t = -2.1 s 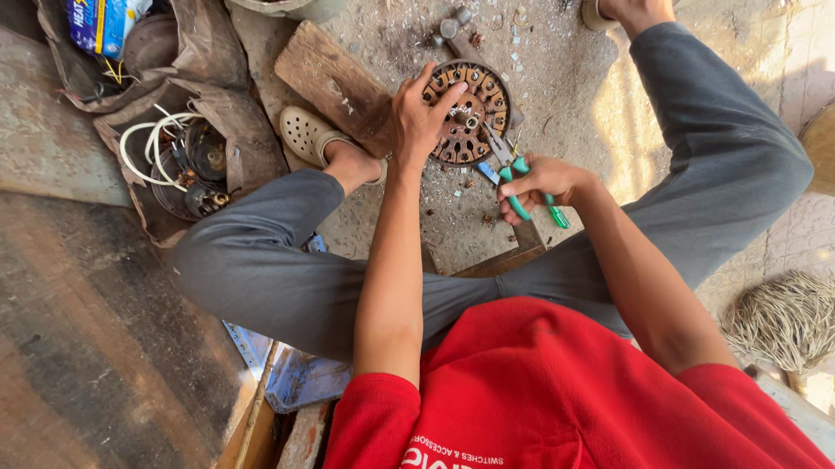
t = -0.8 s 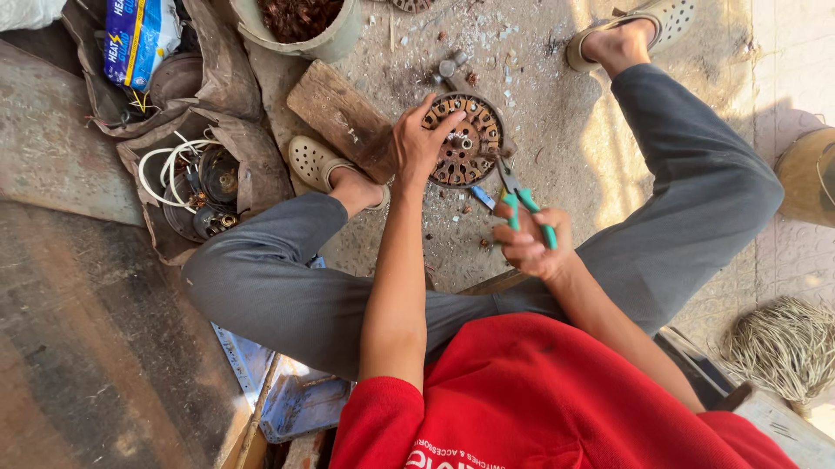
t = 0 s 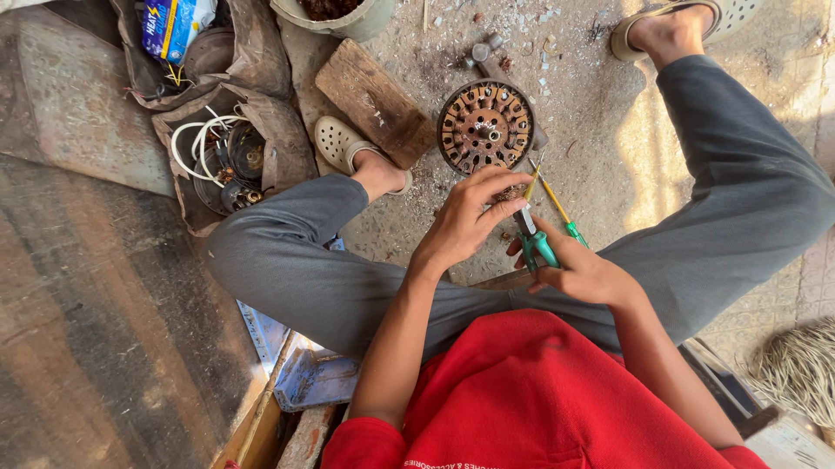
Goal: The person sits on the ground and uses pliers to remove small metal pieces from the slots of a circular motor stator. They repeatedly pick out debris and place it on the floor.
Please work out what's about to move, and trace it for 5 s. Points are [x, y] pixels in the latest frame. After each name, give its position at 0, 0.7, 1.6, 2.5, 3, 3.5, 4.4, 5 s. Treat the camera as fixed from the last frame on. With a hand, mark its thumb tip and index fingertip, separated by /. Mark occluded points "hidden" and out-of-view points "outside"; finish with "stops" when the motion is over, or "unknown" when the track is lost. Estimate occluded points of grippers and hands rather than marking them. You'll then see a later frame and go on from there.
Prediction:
green-handled pliers: [531, 237] [551, 242] [546, 178] [553, 169] [553, 169] [553, 168] [546, 166] [529, 170]
small copper wire clump: [513, 193] [389, 111] hidden hidden hidden hidden hidden hidden
left hand: [523, 197]/[528, 171] [398, 99]/[393, 122] [468, 86]/[456, 84] [478, 90]/[461, 85] [479, 90]/[461, 85] [479, 91]/[461, 85] [484, 91]/[465, 85] [501, 92]/[482, 78]
right hand: [539, 274]/[516, 224] [553, 285]/[527, 241] [553, 194]/[561, 195] [553, 180]/[562, 168] [553, 180]/[560, 170] [554, 180]/[561, 169] [547, 178]/[552, 167] [533, 182]/[548, 177]

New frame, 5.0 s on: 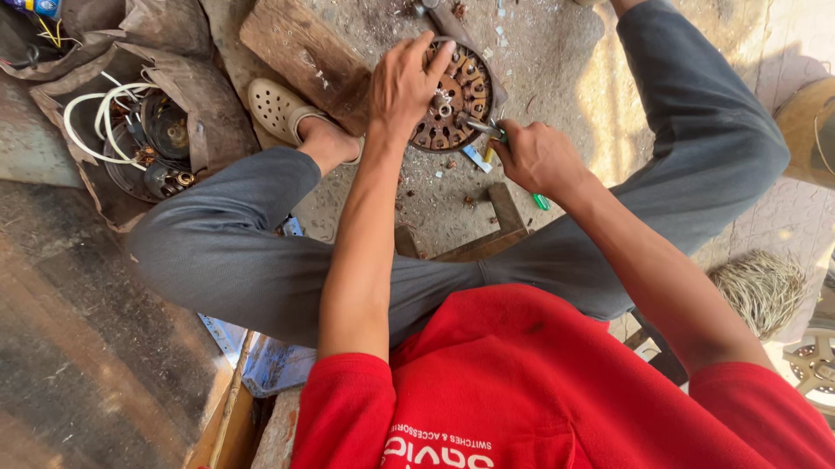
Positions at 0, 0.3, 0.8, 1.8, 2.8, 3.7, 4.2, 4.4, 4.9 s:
green-handled pliers: [492, 132] [485, 130] [492, 142] [484, 152] [504, 206] [516, 189] [507, 133] [509, 136] [515, 124]
small copper wire clump: [463, 119] [461, 114] [466, 104] [467, 101] hidden outside hidden hidden hidden
left hand: [457, 44]/[435, 28] [456, 41]/[431, 23] [456, 37]/[431, 22] [440, 44]/[404, 37] [495, 173]/[500, 142] outside [414, 38]/[397, 33] [415, 40]/[398, 35] [418, 43]/[401, 36]
right hand: [498, 145]/[512, 139] [484, 147]/[496, 136] [475, 161]/[489, 165] [491, 194]/[474, 173] [514, 246]/[487, 225] [511, 228]/[501, 186] [524, 155]/[514, 131] [518, 156]/[517, 134] [516, 143]/[522, 120]

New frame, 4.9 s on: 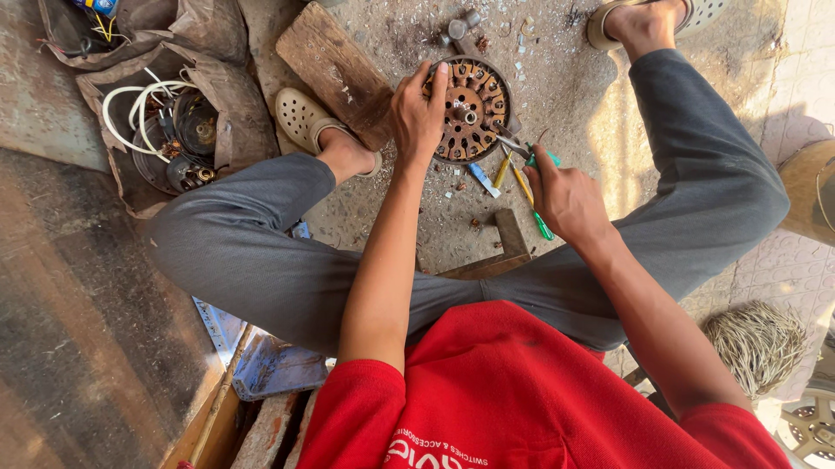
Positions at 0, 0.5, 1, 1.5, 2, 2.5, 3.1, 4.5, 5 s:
green-handled pliers: [527, 152] [525, 145] [515, 143] [515, 147] [513, 153] [508, 160] [498, 174] [519, 223] [522, 186]
small copper wire clump: hidden hidden [483, 129] [484, 130] [484, 134] [478, 128] [492, 124] outside hidden
left hand: [442, 69]/[425, 62] [443, 72]/[432, 62] [439, 71]/[435, 69] [443, 72]/[440, 67] [451, 72]/[444, 61] [465, 64]/[453, 49] [460, 67]/[448, 52] outside [422, 64]/[410, 58]
right hand: [527, 170]/[534, 149] [529, 160]/[531, 151] [528, 162]/[530, 149] [516, 160]/[524, 151] [503, 183]/[513, 146] [505, 179]/[526, 176] [502, 203]/[489, 189] [516, 242]/[515, 212] [516, 214]/[521, 174]

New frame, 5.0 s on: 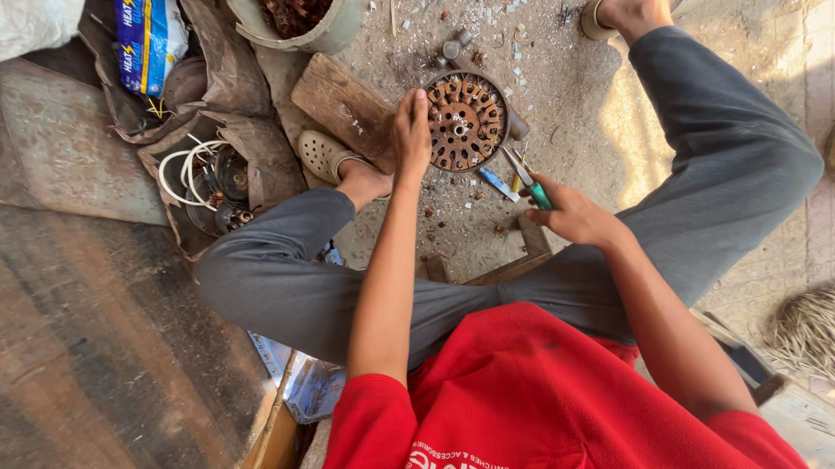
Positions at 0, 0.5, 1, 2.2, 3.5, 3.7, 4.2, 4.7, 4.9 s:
green-handled pliers: [532, 186] [522, 151] [514, 129] [516, 147] [523, 225] [535, 228] [528, 219] [496, 171] [501, 169]
small copper wire clump: hidden [486, 128] [481, 117] [497, 121] [455, 167] [391, 145] hidden hidden hidden
left hand: [418, 89]/[409, 84] [409, 89]/[421, 83] [421, 89]/[431, 93] [429, 82]/[420, 78] [460, 176]/[456, 154] [408, 132]/[398, 122] [377, 94]/[356, 70] [402, 126]/[391, 108] [409, 123]/[398, 104]
right hand: [530, 214]/[530, 175] [524, 167]/[531, 159] [518, 139]/[519, 130] [493, 167]/[506, 173] [530, 254]/[507, 239] [538, 254]/[518, 239] [525, 237]/[512, 230] [492, 176]/[472, 181] [494, 167]/[474, 176]

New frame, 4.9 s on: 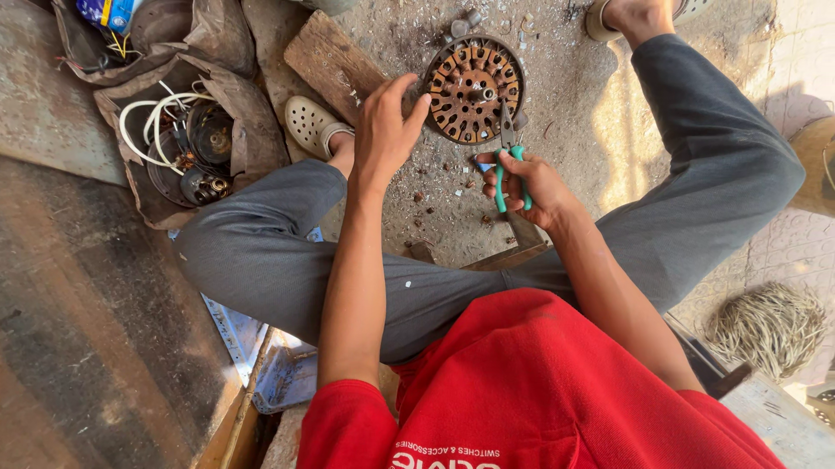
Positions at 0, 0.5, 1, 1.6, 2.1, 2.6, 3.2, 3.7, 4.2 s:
green-handled pliers: [510, 154] [533, 145] [534, 180] [514, 174] [511, 171] [506, 161] [571, 124] [531, 198] [483, 233]
left hand: [424, 95]/[412, 75] [445, 114]/[430, 85] [444, 115]/[429, 85] [445, 113]/[429, 86] [445, 113]/[431, 86] [446, 113]/[432, 87] [445, 111]/[431, 84] [440, 100]/[431, 75] [420, 96]/[416, 75]
right hand: [504, 151]/[481, 159] [527, 148]/[511, 156] [532, 186]/[519, 188] [514, 172]/[490, 182] [512, 169]/[486, 177] [507, 159]/[479, 169] [567, 120]/[542, 123] [528, 194]/[514, 189] [497, 233]/[497, 215]

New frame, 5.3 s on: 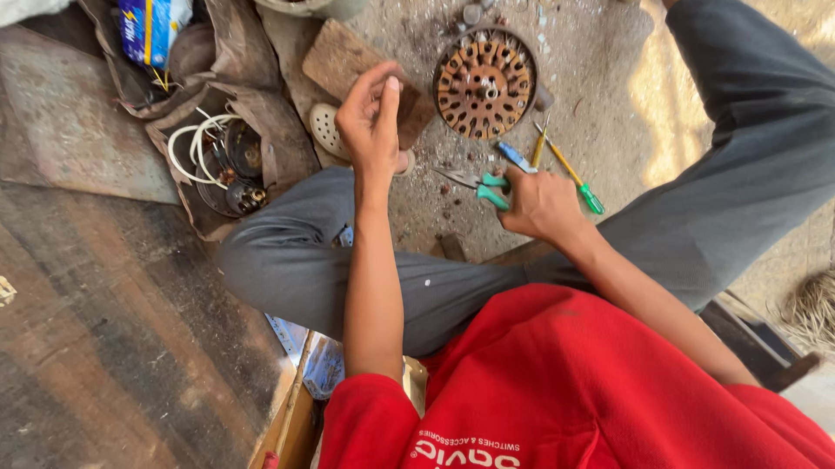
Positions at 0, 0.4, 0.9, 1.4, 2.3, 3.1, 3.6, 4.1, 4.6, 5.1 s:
green-handled pliers: [480, 186] [488, 201] [486, 189] [470, 198] [510, 203] [560, 173] [528, 163] [531, 155] stops
left hand: [392, 84]/[391, 64] [386, 85]/[385, 66] [370, 87]/[369, 70] [364, 89]/[363, 73] [433, 109]/[425, 82] [494, 99]/[494, 78] [459, 52]/[456, 26] [465, 35]/[457, 29] [462, 44]/[459, 37] [459, 42]/[458, 33]
right hand: [504, 195]/[516, 179] [497, 208]/[513, 200] [470, 198]/[483, 185] [480, 207]/[496, 194] [532, 215]/[541, 201] [549, 207]/[541, 182] [530, 192]/[534, 187] [533, 167]/[536, 161] [531, 168]/[536, 148] [532, 164]/[537, 145]

